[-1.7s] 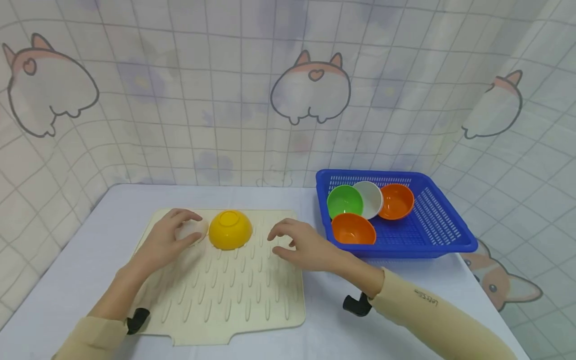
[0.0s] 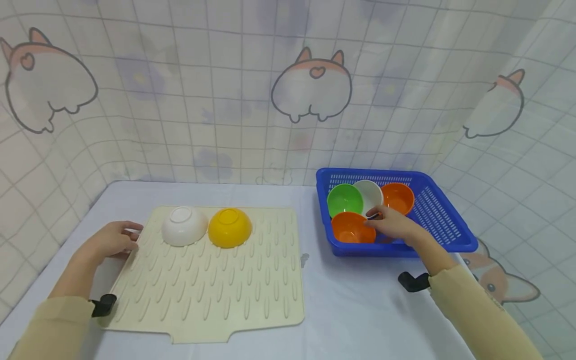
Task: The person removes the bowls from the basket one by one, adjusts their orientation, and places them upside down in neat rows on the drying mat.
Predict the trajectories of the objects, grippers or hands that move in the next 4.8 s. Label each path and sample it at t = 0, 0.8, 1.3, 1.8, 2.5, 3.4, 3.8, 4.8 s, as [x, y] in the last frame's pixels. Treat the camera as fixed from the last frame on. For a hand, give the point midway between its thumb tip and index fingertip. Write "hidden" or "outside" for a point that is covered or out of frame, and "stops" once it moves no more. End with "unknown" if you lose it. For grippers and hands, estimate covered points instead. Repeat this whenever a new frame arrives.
orange plastic bowl: [354, 229] [354, 229] [358, 222] [359, 209] [336, 207] [284, 239] [272, 245] [268, 256]
left hand: [144, 235] [144, 237] [145, 237] [145, 237] [143, 239] [168, 230] [201, 242] [250, 239]
right hand: [361, 219] [363, 219] [367, 212] [367, 201] [348, 202] [301, 229] [289, 236] [284, 245]

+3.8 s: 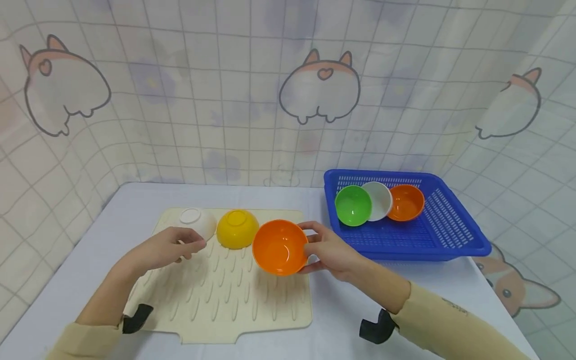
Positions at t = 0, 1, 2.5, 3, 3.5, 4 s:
orange plastic bowl: [280, 247] [275, 258] [271, 253] [274, 257] stops
left hand: [209, 243] [257, 240] [262, 259] [266, 269] [269, 271] [274, 269]

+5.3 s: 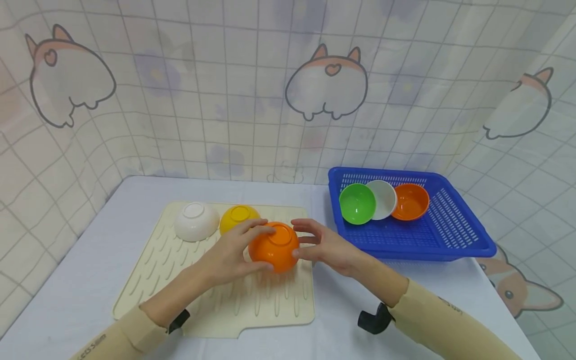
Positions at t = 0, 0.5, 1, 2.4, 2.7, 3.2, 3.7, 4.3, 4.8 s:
orange plastic bowl: [275, 247] [273, 243] [277, 238] [286, 226] stops
left hand: [273, 248] [273, 243] [276, 239] [286, 225] [287, 225] [279, 221] [250, 215] [196, 201] [164, 210]
right hand: [290, 235] [291, 231] [287, 232] [293, 224] [292, 224] [294, 219] [332, 199] [388, 179] [414, 177]

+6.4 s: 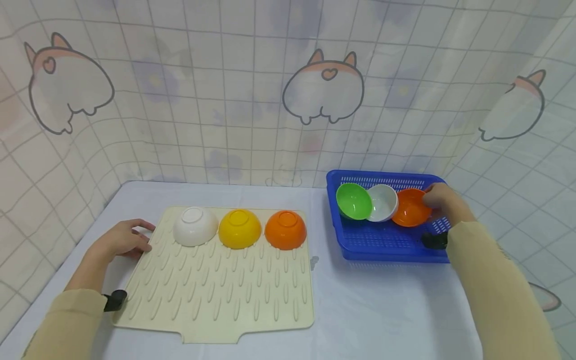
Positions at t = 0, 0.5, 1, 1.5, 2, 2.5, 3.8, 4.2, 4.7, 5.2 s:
orange plastic bowl: [412, 208] [422, 208] [432, 207] [423, 201] [393, 201] [372, 199] [311, 244] [300, 256] [291, 269] [289, 271]
left hand: [157, 237] [156, 237] [156, 237] [157, 237] [157, 238] [157, 238] [156, 237] [157, 236] [160, 234] [180, 222]

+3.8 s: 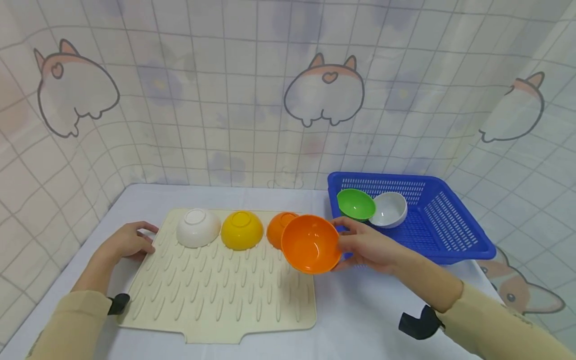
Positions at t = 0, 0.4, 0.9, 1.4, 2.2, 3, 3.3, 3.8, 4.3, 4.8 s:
orange plastic bowl: [311, 244] [301, 256] [292, 269] [290, 271] [288, 265] stops
left hand: [159, 238] [159, 238] [163, 236] [182, 223] [256, 244] [269, 241] [269, 241] [267, 242] [269, 248] [270, 258]
right hand: [327, 234] [316, 245] [309, 258] [306, 261] [306, 257] [305, 252] [306, 251] [304, 251] [305, 249] [304, 245]

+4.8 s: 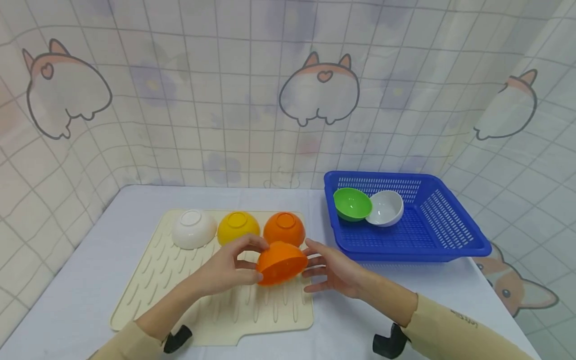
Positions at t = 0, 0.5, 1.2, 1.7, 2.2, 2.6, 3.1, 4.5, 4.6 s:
orange plastic bowl: [282, 263] [279, 265] [282, 273] [284, 276] [284, 279] [283, 279] [279, 276] [270, 271] [267, 271]
left hand: [266, 259] [269, 271] [272, 280] [277, 283] [282, 284] [281, 281] [276, 278] [264, 272] [261, 272]
right hand: [301, 245] [301, 244] [297, 250] [297, 257] [297, 259] [296, 260] [294, 259] [278, 268] [275, 267]

